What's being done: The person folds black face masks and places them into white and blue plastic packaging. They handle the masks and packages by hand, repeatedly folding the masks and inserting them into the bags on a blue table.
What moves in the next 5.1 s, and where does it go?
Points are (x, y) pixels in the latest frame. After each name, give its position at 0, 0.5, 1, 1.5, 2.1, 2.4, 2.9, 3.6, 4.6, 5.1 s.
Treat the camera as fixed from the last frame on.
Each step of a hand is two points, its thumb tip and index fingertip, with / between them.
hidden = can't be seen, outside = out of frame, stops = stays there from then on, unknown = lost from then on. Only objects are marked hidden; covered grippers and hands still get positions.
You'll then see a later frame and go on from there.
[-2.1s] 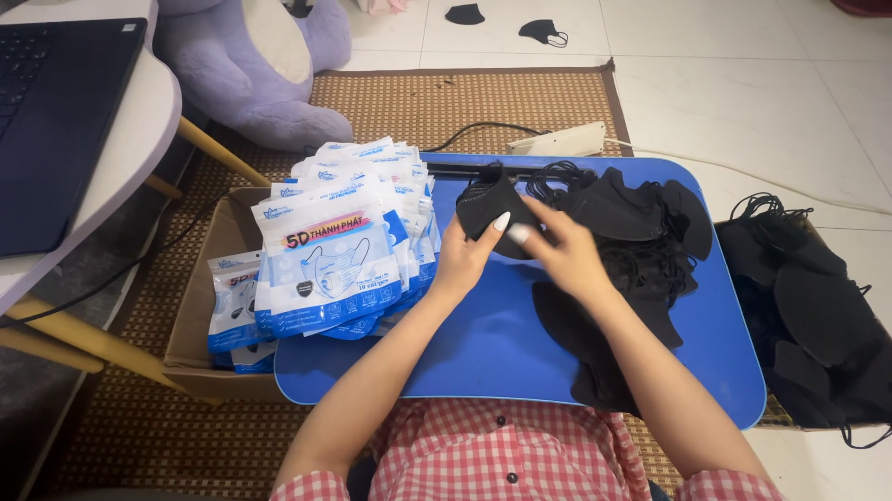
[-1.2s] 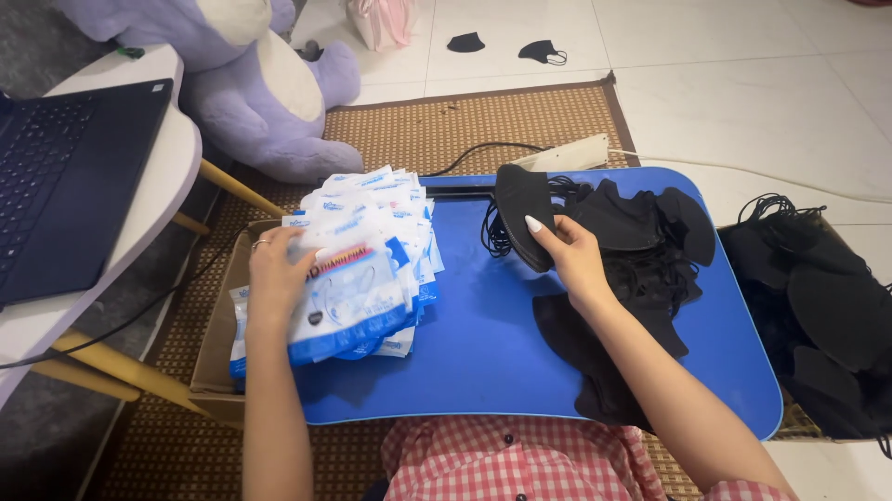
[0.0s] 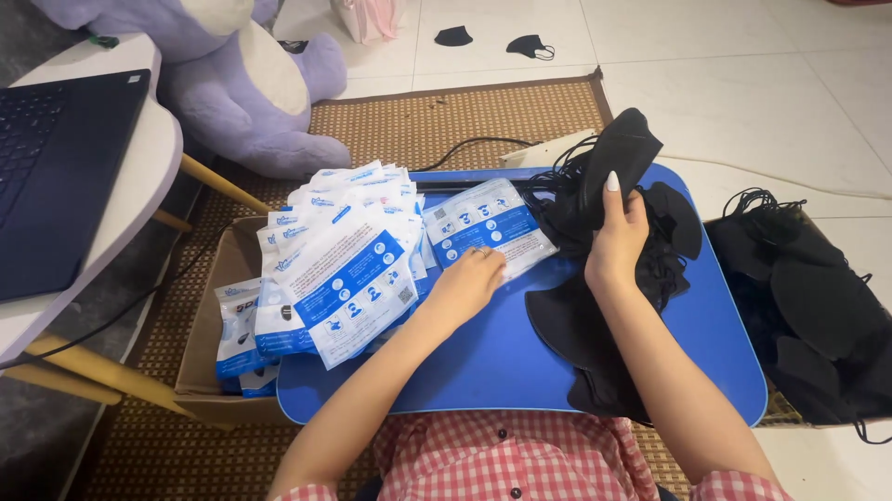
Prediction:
stack of black face masks: (613, 167) (558, 184) (514, 221) (512, 225) (517, 245) (517, 246) hidden hidden hidden hidden
white and blue plastic mask bag: (488, 231) (487, 229) (464, 228) (462, 231) (473, 214) (475, 213) (505, 218) (515, 199) (512, 222) (507, 217)
left hand: (501, 272)/(502, 269) (506, 275)/(508, 264) (501, 253)/(495, 241) (476, 242)/(478, 236) (487, 240)/(486, 240) (494, 242)/(491, 244) (513, 250)/(510, 252) (552, 298)/(551, 236) (495, 242)/(513, 220) (478, 247)/(475, 220)
right hand: (610, 176)/(602, 184) (567, 191)/(575, 189) (520, 225)/(520, 208) (527, 241)/(533, 185) (531, 253)/(519, 214) (520, 257)/(515, 224) (513, 259)/(509, 232) (531, 222)/(529, 203) (549, 207)/(556, 189) (535, 217)/(536, 227)

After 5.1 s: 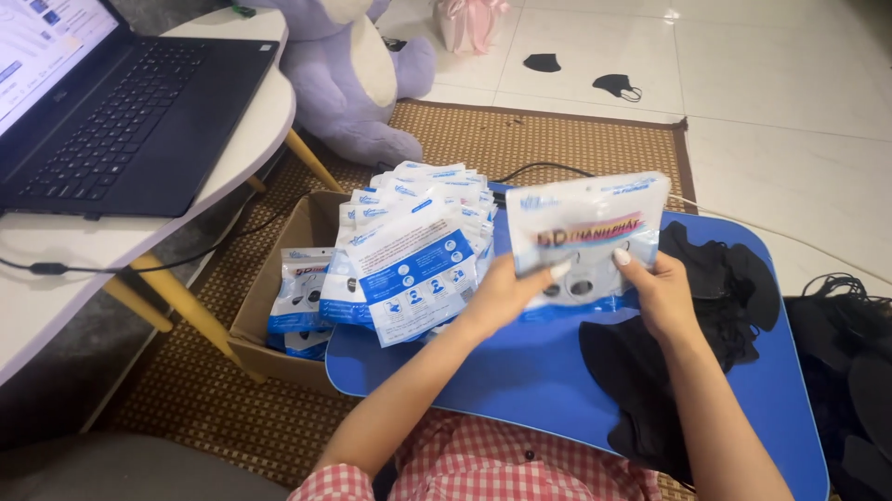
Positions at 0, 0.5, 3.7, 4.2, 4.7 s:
white and blue plastic mask bag: (585, 244) (144, 236) (309, 300) stops
left hand: (560, 264)/(559, 239) (159, 274)/(161, 282) unknown
right hand: (616, 250)/(614, 259) (660, 234)/(637, 231) unknown

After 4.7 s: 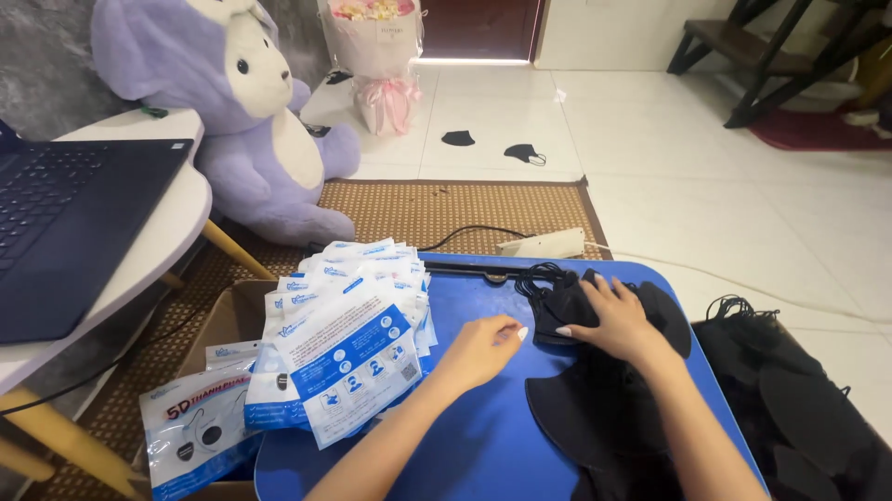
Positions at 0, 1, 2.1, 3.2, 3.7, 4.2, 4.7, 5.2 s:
stack of black face masks: (571, 306) (500, 312) (511, 300) (507, 301) (505, 311) (488, 299) (497, 301) (498, 299)
left hand: (520, 336)/(519, 326) (508, 311)/(516, 306) (497, 304)/(500, 294) (493, 300)/(504, 296) (492, 311)/(497, 302) (472, 292)/(478, 284) (482, 296)/(496, 286) (488, 296)/(507, 289)
right hand: (563, 330)/(581, 283) (515, 337)/(513, 303) (503, 348)/(510, 293) (519, 334)/(507, 299) (569, 313)/(586, 273) (611, 292)/(617, 264) (530, 334)/(499, 317) (515, 336)/(508, 300)

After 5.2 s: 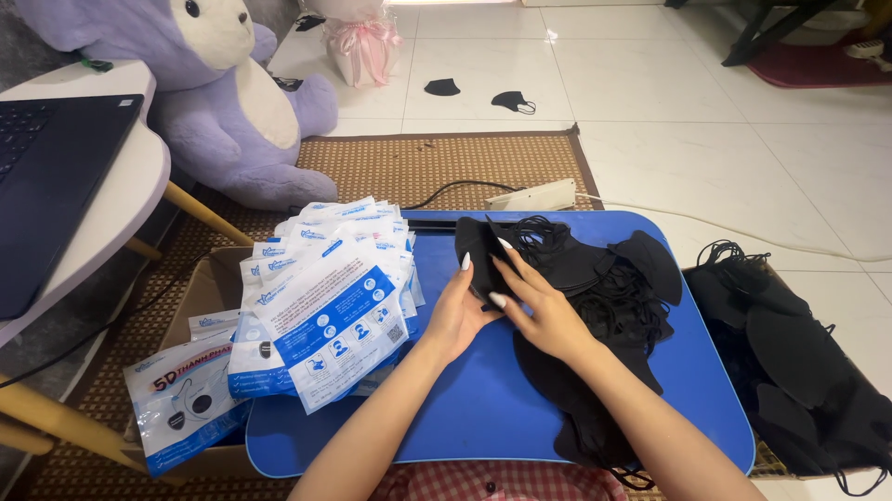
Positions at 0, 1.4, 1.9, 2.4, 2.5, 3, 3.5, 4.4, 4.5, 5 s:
stack of black face masks: (482, 259) (496, 254) (497, 256) (496, 254) (495, 254) (474, 270) stops
small bunch of black face masks: hidden hidden hidden hidden hidden hidden (561, 267) (605, 224) (609, 227) (565, 225)
left hand: (472, 257)/(492, 248) (493, 271)/(483, 247) (493, 271)/(485, 246) (493, 271)/(482, 245) (494, 270)/(483, 244) (474, 265)/(476, 262) (448, 258)/(448, 262) stops
right hand: (501, 297)/(493, 260) (496, 301)/(507, 245) (521, 284)/(508, 242) (505, 294)/(502, 247) (515, 287)/(506, 244) (509, 293)/(504, 248) (551, 292)/(559, 258) (641, 225)/(636, 219) (647, 220)/(639, 214) (602, 250)/(600, 205)

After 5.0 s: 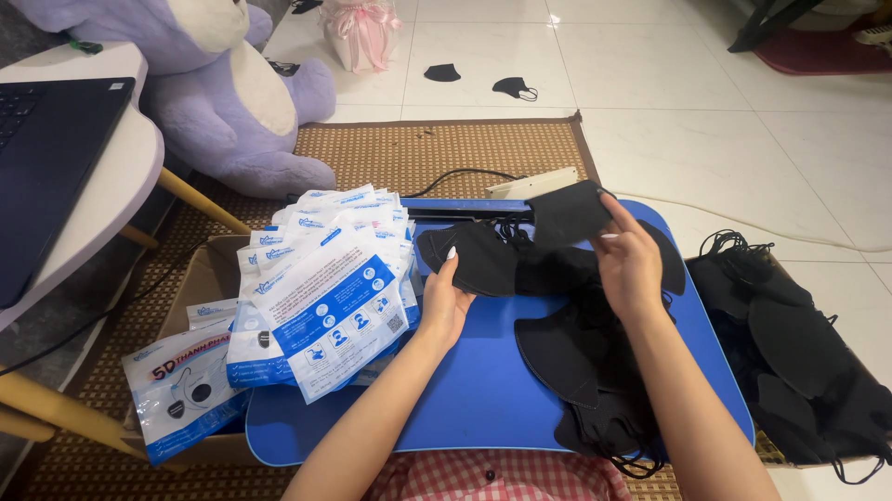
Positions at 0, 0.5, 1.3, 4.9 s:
stack of black face masks: (470, 257) (473, 259) (479, 258) (453, 247)
small bunch of black face masks: (569, 214) (534, 214) (530, 229) hidden
left hand: (455, 249)/(450, 254) (460, 247)/(455, 256) (469, 247)/(475, 254) (447, 245)/(443, 254)
right hand: (606, 239)/(604, 193) (571, 235)/(574, 223) (559, 251)/(555, 231) unknown

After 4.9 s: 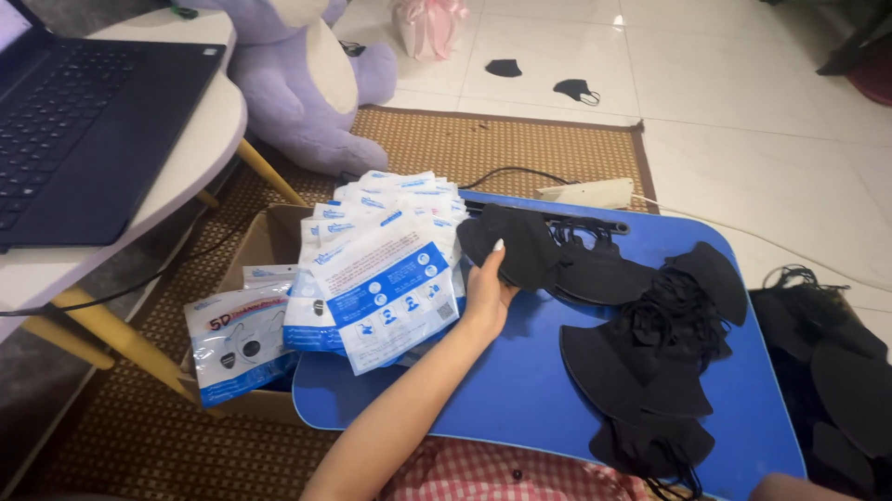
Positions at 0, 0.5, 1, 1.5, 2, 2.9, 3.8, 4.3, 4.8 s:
stack of black face masks: (509, 244) (509, 243) (512, 244) (512, 246) (523, 257) (553, 278) (559, 283) (563, 269) (556, 259)
small bunch of black face masks: (599, 274) (599, 274) (600, 252) (650, 206) (603, 266) (580, 298) (577, 310) hidden hidden
left hand: (504, 241)/(496, 249) (505, 241)/(496, 249) (506, 239)/(496, 242) (512, 239)/(501, 240) (525, 247)/(511, 254) (566, 261)/(568, 287) (566, 272)/(569, 277) (571, 295)/(568, 246) (547, 263)/(548, 246)

